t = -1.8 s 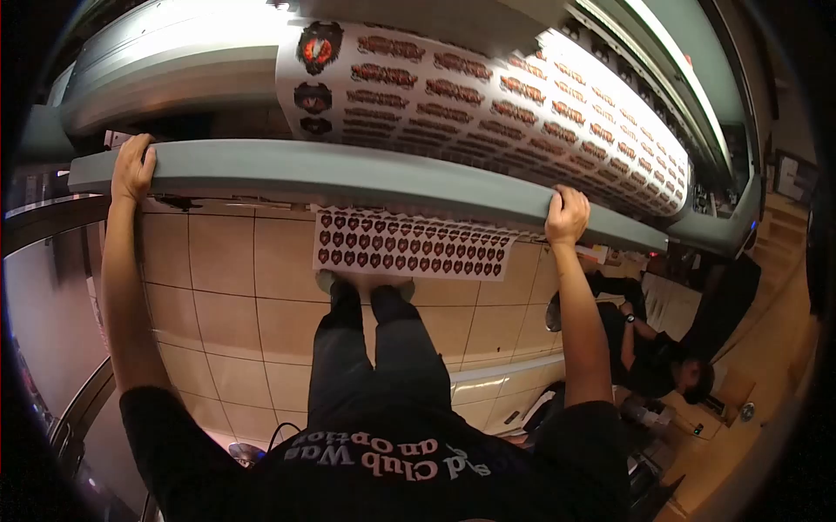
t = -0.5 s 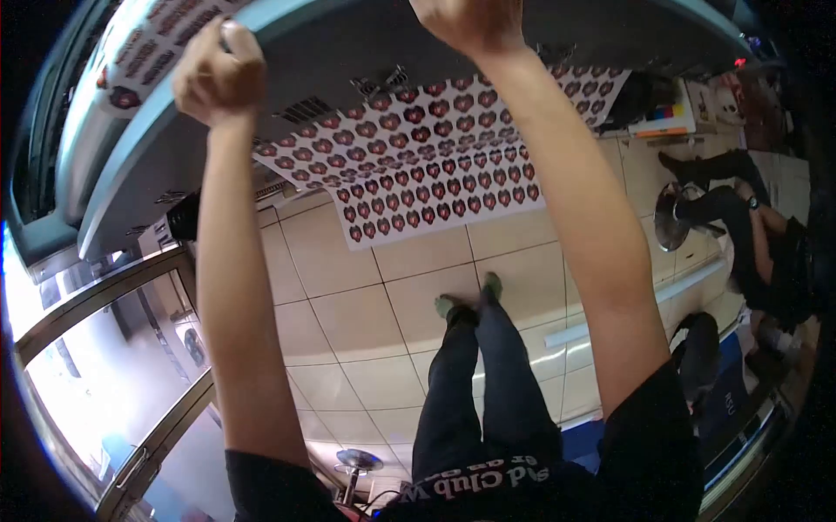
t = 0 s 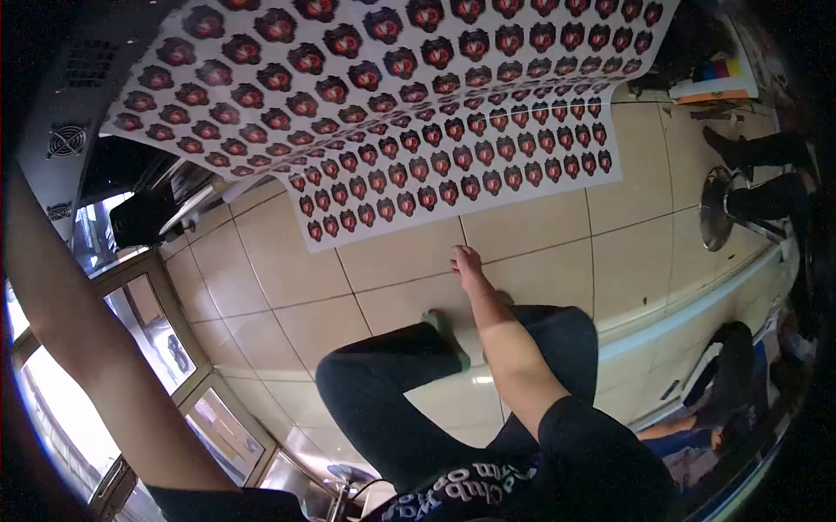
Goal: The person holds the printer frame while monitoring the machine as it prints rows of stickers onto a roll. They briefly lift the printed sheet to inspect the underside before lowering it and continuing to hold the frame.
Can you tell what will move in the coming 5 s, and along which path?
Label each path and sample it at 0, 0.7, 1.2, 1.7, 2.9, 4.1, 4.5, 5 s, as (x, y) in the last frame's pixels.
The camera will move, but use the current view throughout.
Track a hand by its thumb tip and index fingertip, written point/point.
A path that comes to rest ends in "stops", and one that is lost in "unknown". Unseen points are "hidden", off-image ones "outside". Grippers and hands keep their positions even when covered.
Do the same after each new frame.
printed sticker sheet: (418, 98) (418, 65) (396, 60) (409, 53) (425, 77) stops
right hand: (453, 245)/(450, 248) (456, 195)/(465, 192) (455, 195)/(468, 194) (468, 203)/(472, 202) (507, 239)/(517, 221) unknown

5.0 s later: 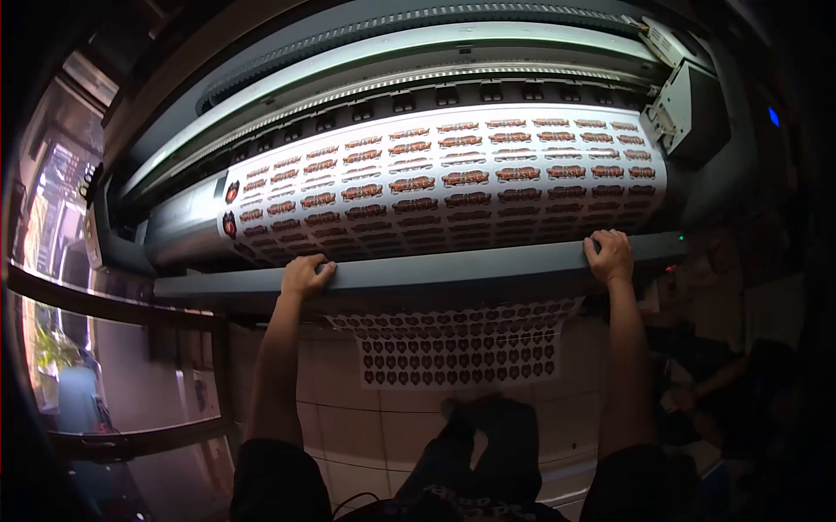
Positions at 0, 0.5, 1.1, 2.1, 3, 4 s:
right hand: (588, 240)/(595, 243) (591, 239)/(595, 240) (592, 238)/(597, 239) (590, 238)/(595, 241) (590, 238)/(595, 239) (544, 244)/(554, 240)

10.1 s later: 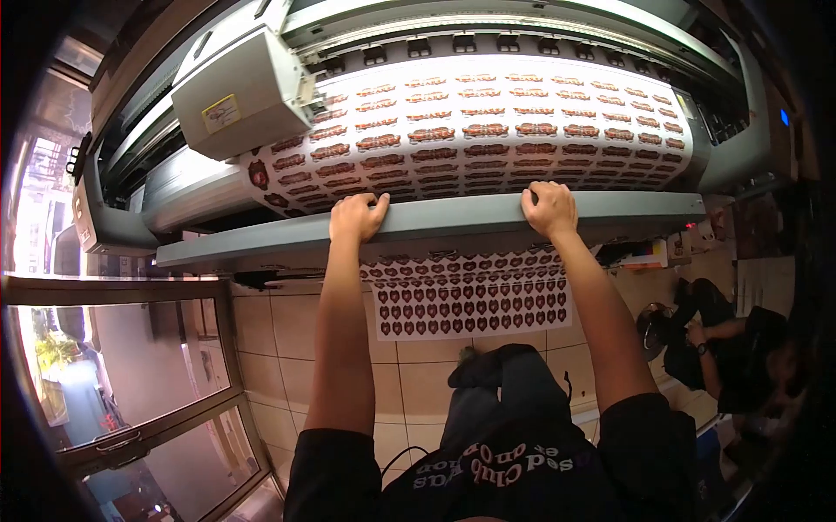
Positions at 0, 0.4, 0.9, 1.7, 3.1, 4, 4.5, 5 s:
left hand: (385, 196)/(371, 203) (386, 195)/(372, 202) (386, 196)/(370, 199) (387, 194)/(372, 201) (386, 192)/(371, 200) (386, 194)/(370, 199) (368, 198)/(361, 206) (333, 423)/(334, 420)
right hand: (527, 191)/(534, 197) (528, 189)/(536, 197) (528, 190)/(534, 195) (529, 191)/(533, 196) (529, 190)/(534, 196) (527, 190)/(535, 194) (524, 191)/(531, 190) (502, 204)/(514, 186)

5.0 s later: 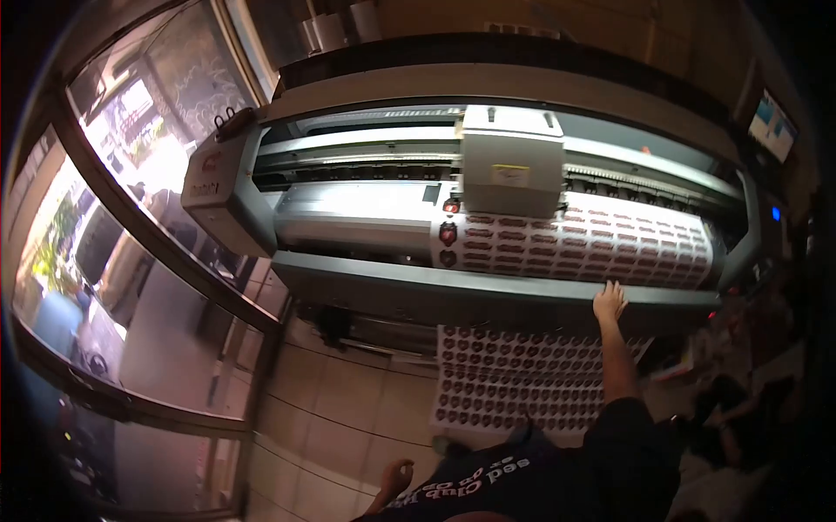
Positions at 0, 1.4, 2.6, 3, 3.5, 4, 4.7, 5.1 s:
left hand: (411, 466)/(411, 463) (374, 272)/(377, 263) (369, 275)/(377, 263) (368, 273)/(376, 260) (368, 272)/(378, 260) (376, 275)/(387, 260) (498, 286)/(498, 273) (518, 281)/(511, 277)
right hand: (602, 291)/(609, 281) (430, 264)/(431, 266) (431, 265)/(431, 267) (431, 263)/(431, 265) (430, 263)/(431, 265) (421, 272)/(429, 265) (487, 503)/(493, 503) (546, 448)/(549, 444)

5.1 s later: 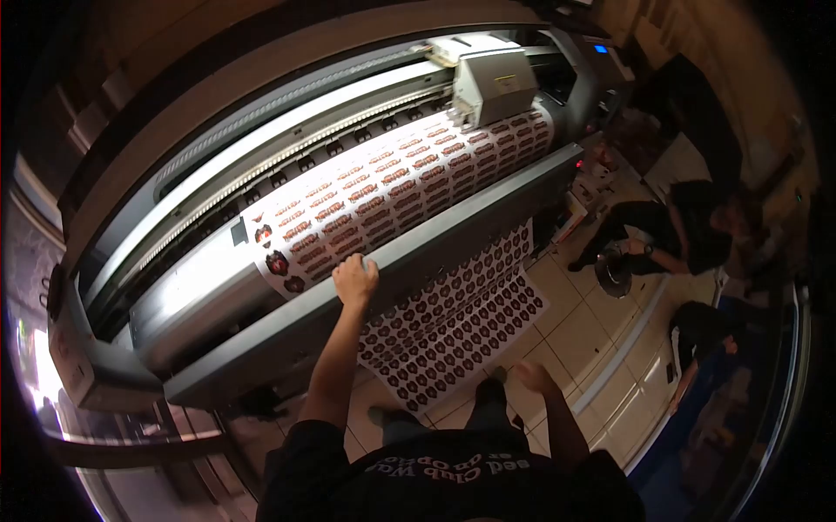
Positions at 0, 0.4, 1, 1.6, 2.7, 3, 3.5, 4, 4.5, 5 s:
right hand: (514, 371)/(515, 365) (505, 209)/(502, 200) (487, 189)/(490, 188) stops

